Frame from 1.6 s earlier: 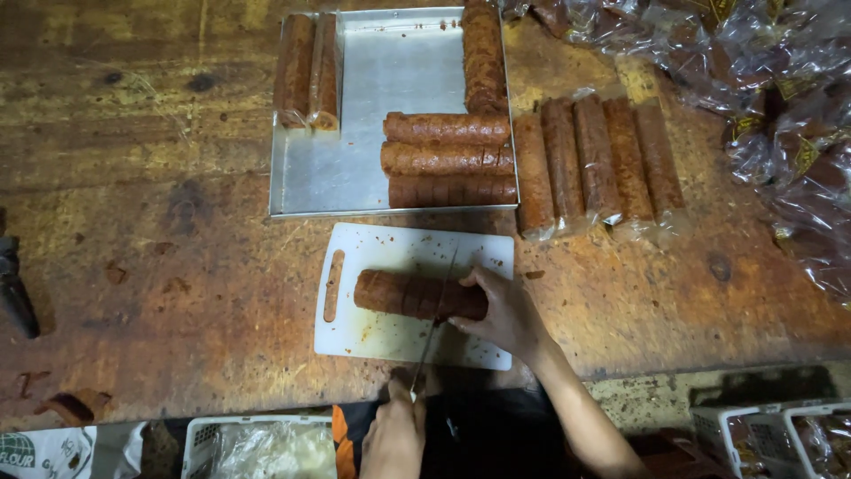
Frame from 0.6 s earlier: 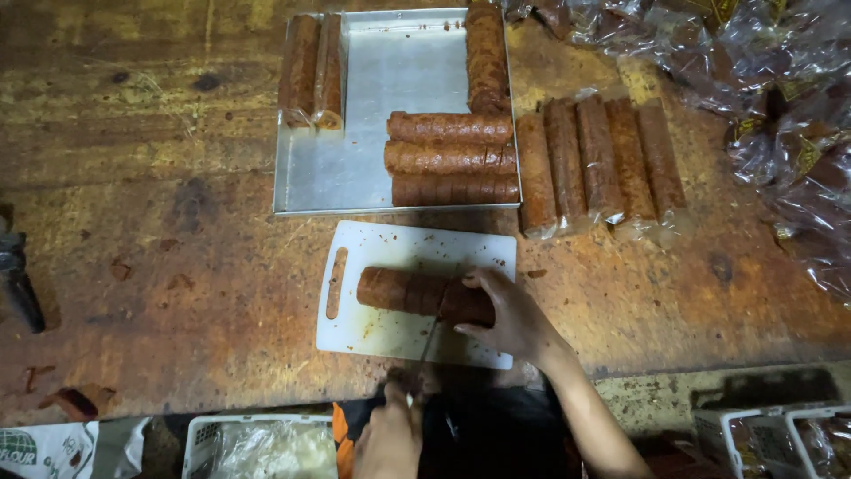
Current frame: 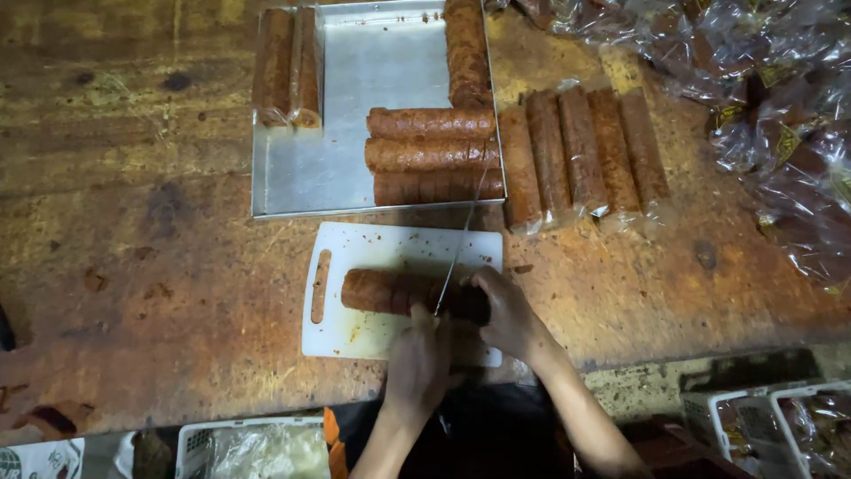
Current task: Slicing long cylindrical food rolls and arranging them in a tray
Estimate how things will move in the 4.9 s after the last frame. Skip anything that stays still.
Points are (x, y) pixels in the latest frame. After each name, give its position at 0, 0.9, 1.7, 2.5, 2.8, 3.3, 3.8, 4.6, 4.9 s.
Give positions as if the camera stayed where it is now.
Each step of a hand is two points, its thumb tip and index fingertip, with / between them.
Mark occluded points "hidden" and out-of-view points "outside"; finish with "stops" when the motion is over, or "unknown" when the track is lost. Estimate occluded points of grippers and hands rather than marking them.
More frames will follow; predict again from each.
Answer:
long knife with white handle: (451, 270) (437, 307) (424, 356) (408, 395) (428, 347) (461, 288) (453, 307) (434, 361) (424, 386)
left hand: (447, 330)/(435, 321) (436, 349)/(420, 359) (418, 395)/(402, 406) (406, 439)/(384, 450) (419, 381)/(409, 380) (463, 322)/(444, 328) (454, 347)/(441, 350) (430, 400)/(411, 400) (422, 421)/(405, 440)
right hand: (480, 322)/(469, 292) (455, 316)/(465, 289) (453, 315)/(463, 289) (454, 333)/(464, 289) (466, 327)/(466, 291) (478, 322)/(479, 298) (471, 324)/(480, 298) stops

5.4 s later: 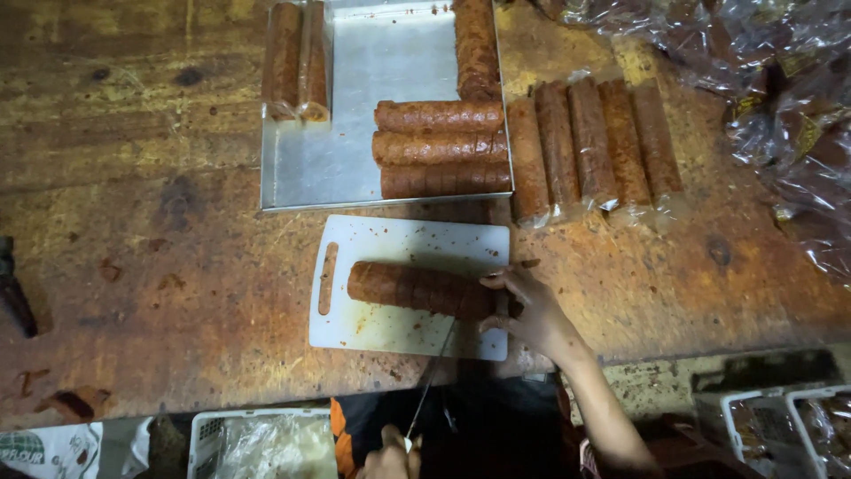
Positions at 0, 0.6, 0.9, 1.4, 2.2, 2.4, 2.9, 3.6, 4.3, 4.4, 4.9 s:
long knife with white handle: (423, 398) (477, 289) (483, 284) (479, 292) (458, 346) (448, 366) (435, 394) (284, 310) (288, 296) stops
brown cylindrical food roll: (423, 290) (422, 290) (424, 292) (424, 292) (423, 291) (423, 291) (424, 290) (421, 290) (417, 249) (409, 178) (443, 54)
left hand: (417, 438)/(398, 449) (473, 342)/(461, 336) (487, 323)/(466, 328) (479, 329)/(459, 334) (441, 388)/(437, 393) (443, 396)/(428, 401) (424, 440)/(405, 442) (308, 344)/(290, 355) (368, 254)/(393, 193) (380, 140)/(376, 114) outside
right hand: (478, 329)/(482, 285) (490, 316)/(495, 293) (485, 318)/(494, 292) (505, 318)/(496, 292) (486, 319)/(492, 291) (485, 320)/(493, 290) (497, 323)/(506, 291) (485, 320)/(481, 279) (443, 269)/(451, 226) (427, 221)/(448, 166) (448, 86)/(459, 44)

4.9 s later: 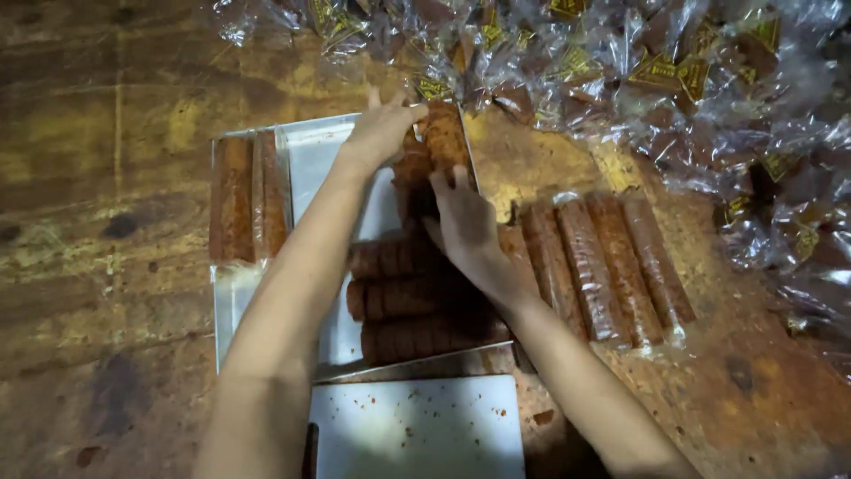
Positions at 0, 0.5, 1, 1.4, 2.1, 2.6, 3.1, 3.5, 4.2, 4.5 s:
long knife with white handle: (263, 478) (263, 478) (263, 478) (263, 478) (263, 478) (263, 478) (263, 478) outside (375, 428) (377, 417)
brown cylindrical food roll: (271, 194) (271, 194) (267, 182) (362, 453) (458, 441) (445, 464) outside outside (442, 478) (442, 474)
clear plastic wrapper: (271, 197) (271, 197) (268, 185) (364, 461) hidden hidden hidden hidden hidden hidden
left hand: (383, 135)/(424, 121) (287, 210)/(286, 200) outside outside/(367, 465) unknown
right hand: (427, 224)/(434, 182) (305, 209)/(315, 200) (258, 250)/(257, 227) outside/(364, 419) outside/(416, 414) outside/(395, 455) outside outside outside outside

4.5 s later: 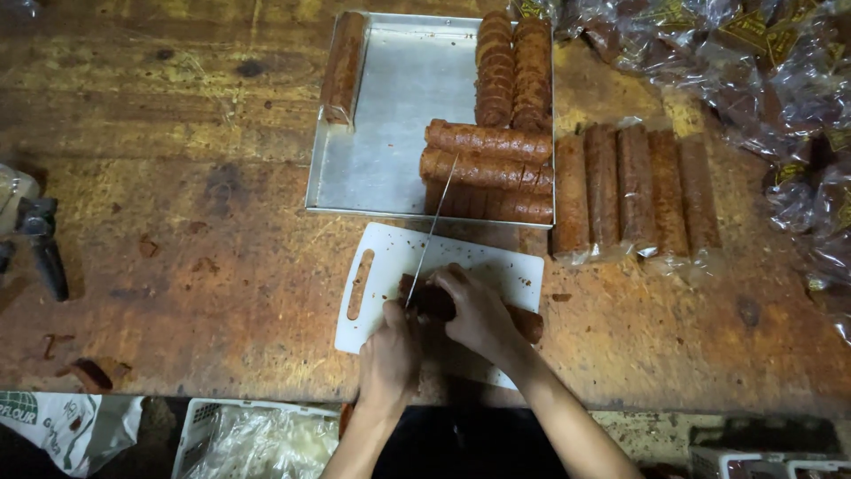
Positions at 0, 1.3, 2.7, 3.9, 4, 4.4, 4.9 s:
long knife with white handle: (418, 273) (407, 300) (389, 366) (428, 283) (427, 283) (421, 301) (414, 329)
left hand: (415, 320)/(399, 323) (388, 361)/(394, 354) (382, 424)/(368, 430) (424, 325)/(412, 330) (419, 326)/(410, 333) (432, 337)/(409, 348) (402, 381)/(401, 381)
right hand: (447, 314)/(428, 288) (428, 317)/(431, 290) (425, 317)/(431, 289) (459, 324)/(448, 280) (452, 322)/(451, 291) (446, 322)/(450, 291) (443, 323)/(448, 290)

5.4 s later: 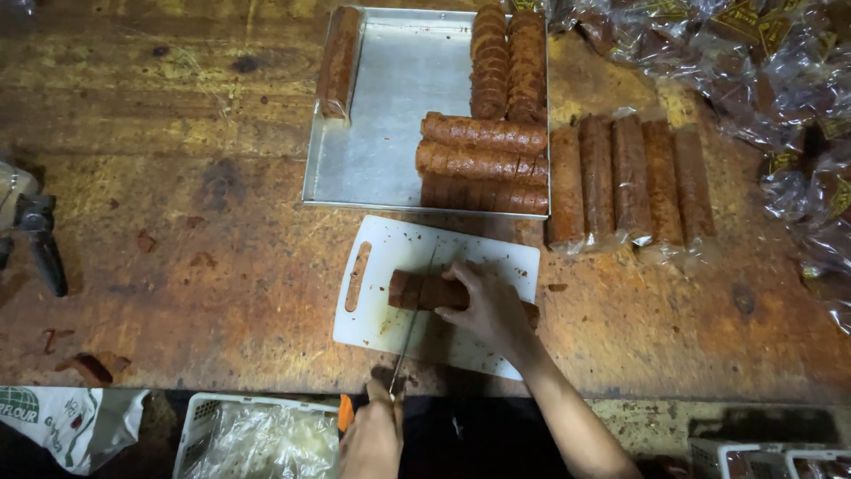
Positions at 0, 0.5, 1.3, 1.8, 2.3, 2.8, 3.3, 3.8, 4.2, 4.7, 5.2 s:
long knife with white handle: (402, 354) (390, 387) (443, 277) (442, 284) (433, 310) (427, 333) (415, 362) (399, 392) (433, 322) (464, 271) (449, 301)
left hand: (392, 406)/(384, 414) (386, 433)/(368, 442) (449, 315)/(428, 320) (460, 364)/(423, 326) (436, 345)/(422, 354) (425, 369)/(417, 382) (413, 400)/(395, 416) (398, 431)/(373, 440) (430, 370)/(416, 367) (455, 324)/(458, 322) (432, 352)/(430, 348)
right hand: (440, 312)/(446, 280) (439, 310)/(449, 280) (493, 316)/(465, 278) (466, 312)/(469, 284) (458, 314)/(466, 286) (456, 314)/(464, 284) (456, 312)/(464, 284) (463, 325)/(462, 281) (480, 326)/(479, 292) (505, 325)/(487, 294) (475, 320)/(484, 294)

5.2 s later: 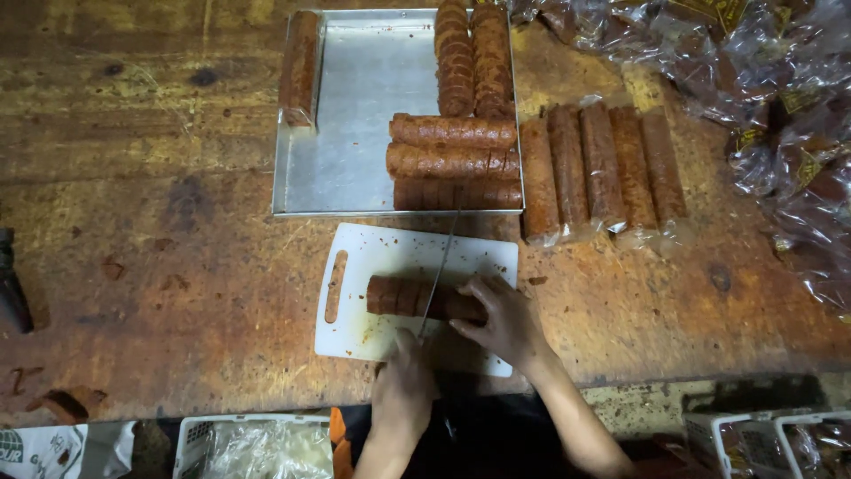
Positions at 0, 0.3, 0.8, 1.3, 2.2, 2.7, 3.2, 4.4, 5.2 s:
long knife with white handle: (429, 303) (424, 324) (414, 358) (403, 391) (458, 282) (448, 303) (442, 322) (415, 389) (439, 337)
left hand: (415, 357)/(414, 353) (418, 366)/(410, 375) (412, 397)/(394, 408) (400, 439)/(380, 449) (459, 328)/(437, 330) (449, 341)/(420, 330) (444, 357)/(423, 363) (415, 431)/(388, 444) (431, 372)/(411, 368)
right hand: (455, 321)/(462, 295) (450, 322)/(460, 295) (451, 321)/(462, 295) (455, 319)/(461, 289) (491, 329)/(483, 301) (471, 322)/(480, 299) (469, 322)/(477, 296) (468, 324)/(475, 299) (469, 335)/(475, 298)

